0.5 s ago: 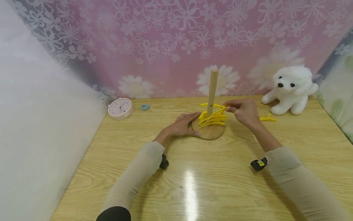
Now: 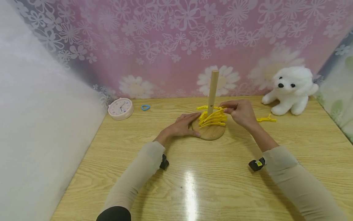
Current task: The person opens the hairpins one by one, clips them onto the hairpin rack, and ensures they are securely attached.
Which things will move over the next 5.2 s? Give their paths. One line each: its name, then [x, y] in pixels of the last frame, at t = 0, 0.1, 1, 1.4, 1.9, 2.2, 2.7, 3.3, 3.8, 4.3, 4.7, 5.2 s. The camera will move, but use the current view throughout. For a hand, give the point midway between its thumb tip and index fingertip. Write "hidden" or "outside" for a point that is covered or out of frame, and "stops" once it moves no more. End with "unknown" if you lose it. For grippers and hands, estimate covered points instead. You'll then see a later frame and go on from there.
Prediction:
right hand: [226, 108] [225, 108] [225, 111] [223, 111] [225, 110] [232, 109] [249, 110] [266, 113] [271, 115] [275, 117] [276, 119] [276, 122]

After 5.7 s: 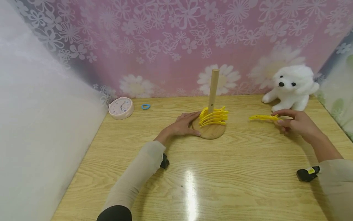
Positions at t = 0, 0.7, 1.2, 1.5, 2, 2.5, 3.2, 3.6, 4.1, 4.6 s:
yellow hair clip: [265, 117] [256, 106] [242, 101] [235, 100] [221, 103] [215, 106] stops
right hand: [276, 117] [269, 106] [256, 100] [248, 99] [236, 101] [229, 103] [227, 104] stops

